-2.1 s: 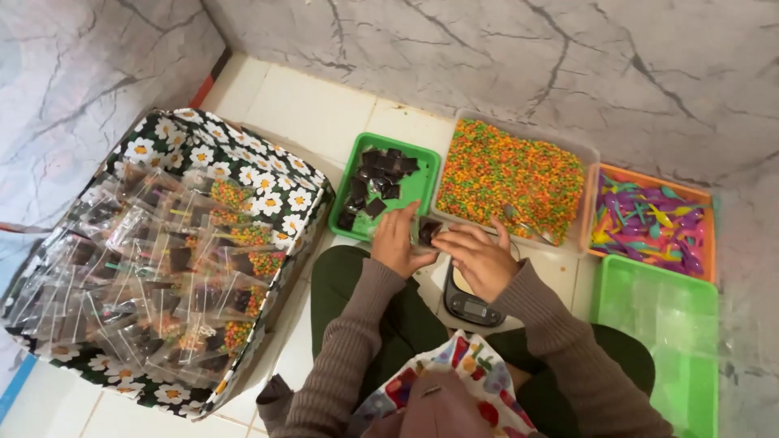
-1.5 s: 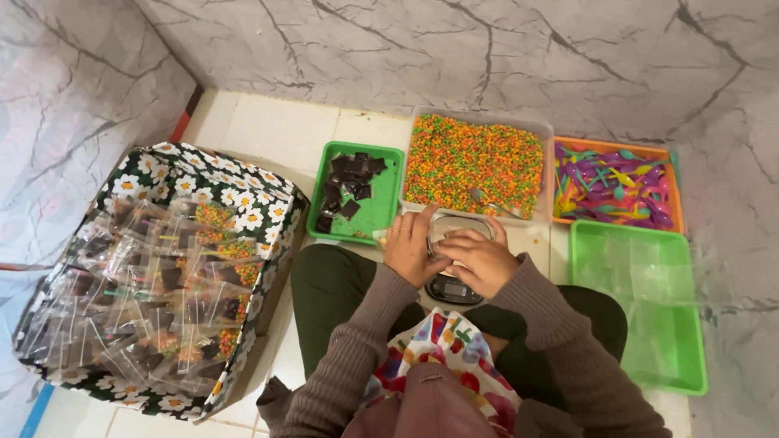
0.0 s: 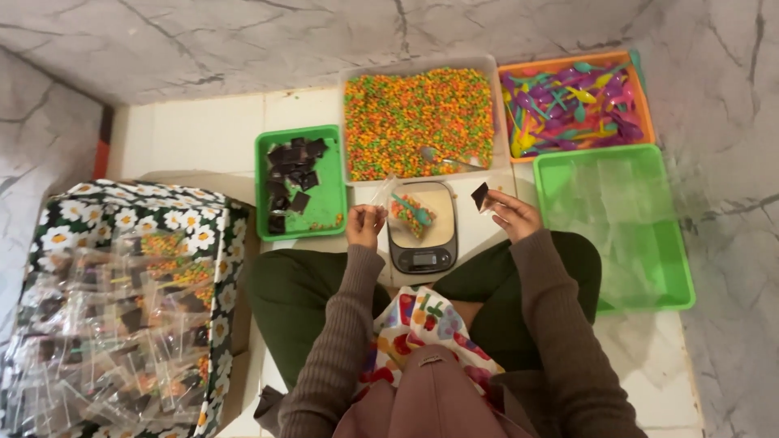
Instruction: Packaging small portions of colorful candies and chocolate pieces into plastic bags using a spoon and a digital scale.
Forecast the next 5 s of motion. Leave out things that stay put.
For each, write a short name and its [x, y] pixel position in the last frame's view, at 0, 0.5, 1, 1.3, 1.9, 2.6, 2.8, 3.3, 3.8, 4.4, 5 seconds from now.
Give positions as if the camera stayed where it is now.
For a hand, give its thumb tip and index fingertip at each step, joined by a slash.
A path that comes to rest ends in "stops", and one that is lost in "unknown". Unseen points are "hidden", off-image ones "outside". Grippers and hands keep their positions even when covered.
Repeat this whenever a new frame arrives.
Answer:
clear candy bag with teal spoon: [408, 211] [411, 218] [409, 217] [409, 217] [399, 227] [383, 281] [382, 287] [373, 313] [371, 324] [374, 333] [377, 329]
wrapped dark chocolate square: [481, 196] [472, 190] [469, 191] [468, 192] [457, 202] [395, 256] [383, 272] [372, 289] [377, 304] [380, 314] [381, 313]
left hand: [370, 207]/[371, 209] [369, 220]/[363, 213] [367, 222]/[361, 213] [374, 220]/[368, 208] [380, 219]/[386, 218] [376, 259]/[379, 259] [373, 262]/[376, 262] [358, 272]/[364, 273] [363, 281]/[369, 281] [376, 289]/[383, 289] [377, 287]/[382, 287]
right hand: [495, 208]/[492, 193] [485, 198]/[482, 187] [481, 197]/[477, 188] [480, 198]/[476, 189] [472, 207]/[468, 202] [411, 253]/[405, 253] [425, 271]/[401, 259] [408, 292]/[387, 265] [399, 302]/[397, 289] [408, 330]/[397, 308] [411, 349]/[395, 310]

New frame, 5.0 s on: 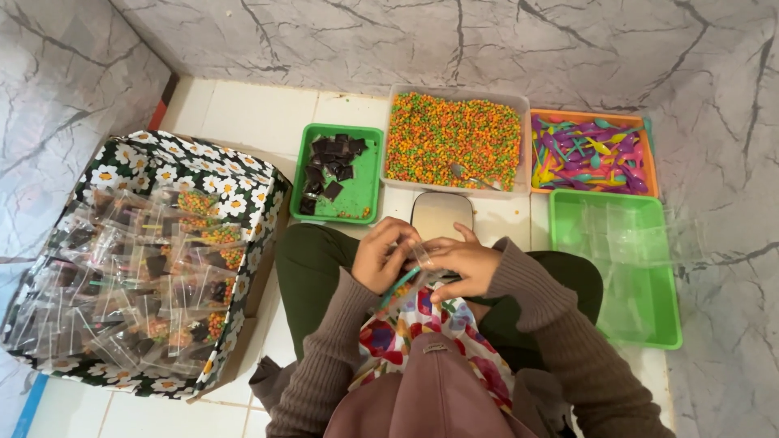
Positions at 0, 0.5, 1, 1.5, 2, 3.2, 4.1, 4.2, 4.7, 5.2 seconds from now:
clear candy bag with teal spoon: [403, 285] [420, 274] [435, 272] [435, 269] [433, 266] [165, 317] [198, 347] [202, 351] [194, 345] hidden
left hand: [415, 239]/[419, 240] [407, 229]/[415, 229] [430, 241]/[428, 226] [425, 240]/[423, 233] [420, 241]/[419, 239] [159, 334]/[149, 340] [193, 371]/[192, 370] [195, 379]/[192, 380] [210, 362]/[186, 350] [240, 290]/[223, 274]
right hand: [433, 305]/[420, 273] [441, 256]/[436, 215] [438, 244]/[442, 208] [439, 233]/[443, 243] [426, 234]/[428, 237] [524, 220]/[523, 216] [511, 232]/[506, 228] [513, 234]/[508, 230] [508, 235]/[502, 232] [561, 236]/[562, 231]

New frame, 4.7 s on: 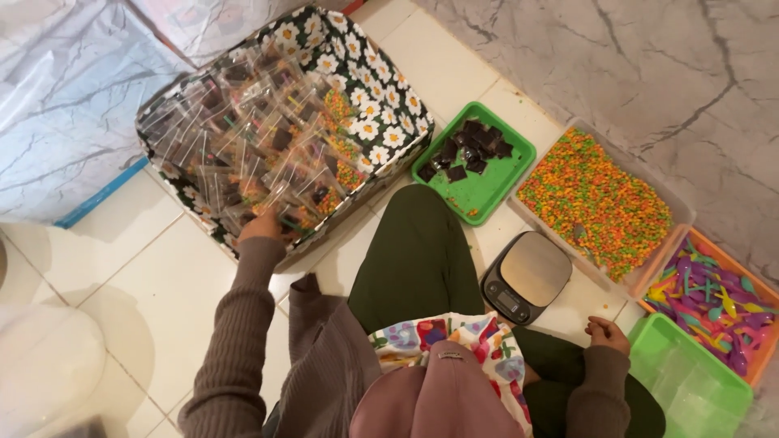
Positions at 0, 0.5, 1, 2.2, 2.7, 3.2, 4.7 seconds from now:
clear candy bag for purple spoon: hidden hidden hidden outside [745, 376] [621, 326] [522, 271]
left hand: [289, 239]/[277, 215] [362, 206]/[363, 183] [431, 213]/[440, 200] [435, 210]/[443, 202] [559, 270]/[579, 259] [622, 332]/[638, 257] [521, 288]/[539, 248]
right hand: [594, 326]/[590, 318] [642, 364]/[646, 360] outside outside [727, 400]/[764, 398] [612, 355]/[645, 333] [666, 309]/[664, 307]

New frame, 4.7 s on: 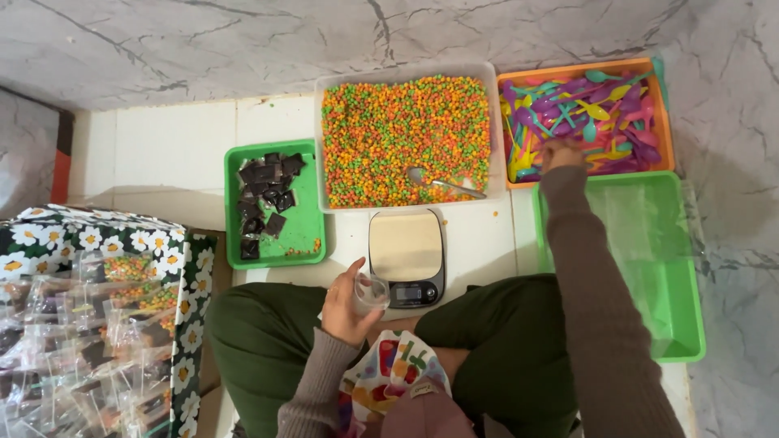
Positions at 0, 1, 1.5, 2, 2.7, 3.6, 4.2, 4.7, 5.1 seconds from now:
clear candy bag for purple spoon: [369, 293] [389, 309] [341, 299] [332, 296] [332, 294] [367, 181] [346, 185] [338, 195] [342, 193]
small purple plastic spoon: [544, 156] [386, 298] hidden hidden hidden hidden hidden hidden hidden
metal scooping spoon: [441, 183] [441, 183] [441, 190] [454, 185] [425, 169] [394, 161] [487, 185] [409, 189] [406, 177]
left hand: [384, 304]/[361, 260] [401, 336]/[387, 282] [360, 313]/[337, 262] [352, 313]/[328, 263] [351, 309]/[326, 261] [382, 196]/[360, 163] [358, 199]/[331, 163] [350, 210]/[325, 170] [352, 210]/[327, 170]
right hand: [545, 152]/[544, 150] [390, 318]/[385, 320] [470, 197]/[468, 187] [474, 183]/[475, 175] [451, 158]/[437, 161] [418, 140]/[407, 148] [504, 164]/[511, 174] [424, 171]/[419, 179] [435, 156]/[429, 163]

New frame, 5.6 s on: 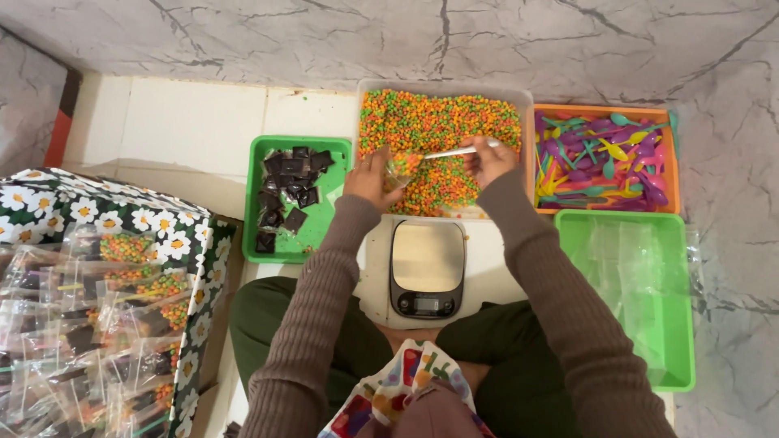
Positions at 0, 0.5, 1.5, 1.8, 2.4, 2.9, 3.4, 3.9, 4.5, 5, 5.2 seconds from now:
clear candy bag for purple spoon: [394, 173] [379, 173] [374, 176] [398, 170] [399, 174] [381, 223] [439, 285] [434, 256] [431, 250] stops
metal scooping spoon: [441, 155] [476, 166] [441, 160] [436, 155] [459, 142] [487, 196] [483, 190] stops
left hand: [402, 192]/[384, 152] [390, 192]/[369, 148] [381, 193]/[362, 157] [403, 187]/[391, 151] [408, 184]/[392, 144] [410, 226]/[384, 203] [454, 299]/[433, 263] [317, 318]/[285, 298] [317, 307]/[295, 290] stops
right hand: [479, 135]/[466, 141] [505, 149]/[497, 157] [476, 146]/[469, 152] [459, 138]/[448, 146] [488, 149]/[480, 140] [511, 211]/[511, 207] [433, 298]/[428, 289] [465, 260]/[465, 256] [462, 255]/[467, 248] [465, 249]/[472, 244] [462, 254]/[464, 253]

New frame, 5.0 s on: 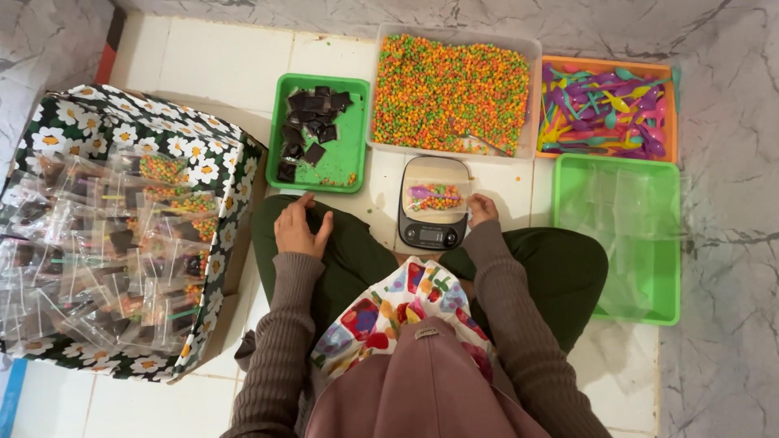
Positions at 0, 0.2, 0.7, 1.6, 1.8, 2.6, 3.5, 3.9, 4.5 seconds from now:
clear candy bag for purple spoon: [438, 196] [437, 196] [345, 174] [287, 168] [286, 167] [302, 168] [348, 191] [367, 203] [402, 272]
wrapped dark chocolate square: hidden hidden hidden hidden [315, 110] [300, 141] [350, 190] [365, 206] [397, 259]
left hand: [330, 213]/[312, 196] [330, 210]/[312, 193] [363, 209]/[309, 154] [305, 172]/[264, 149] [304, 171]/[262, 149] [319, 176]/[279, 146] [369, 204]/[337, 159] [397, 218]/[355, 176] [415, 269]/[391, 233]
right hand: [467, 196]/[475, 194] [464, 200]/[466, 201] [353, 176]/[356, 173] [324, 131]/[316, 116] [318, 120]/[313, 111] [303, 146]/[307, 132] [354, 188]/[353, 187] [374, 213]/[368, 187] [417, 260]/[411, 236]

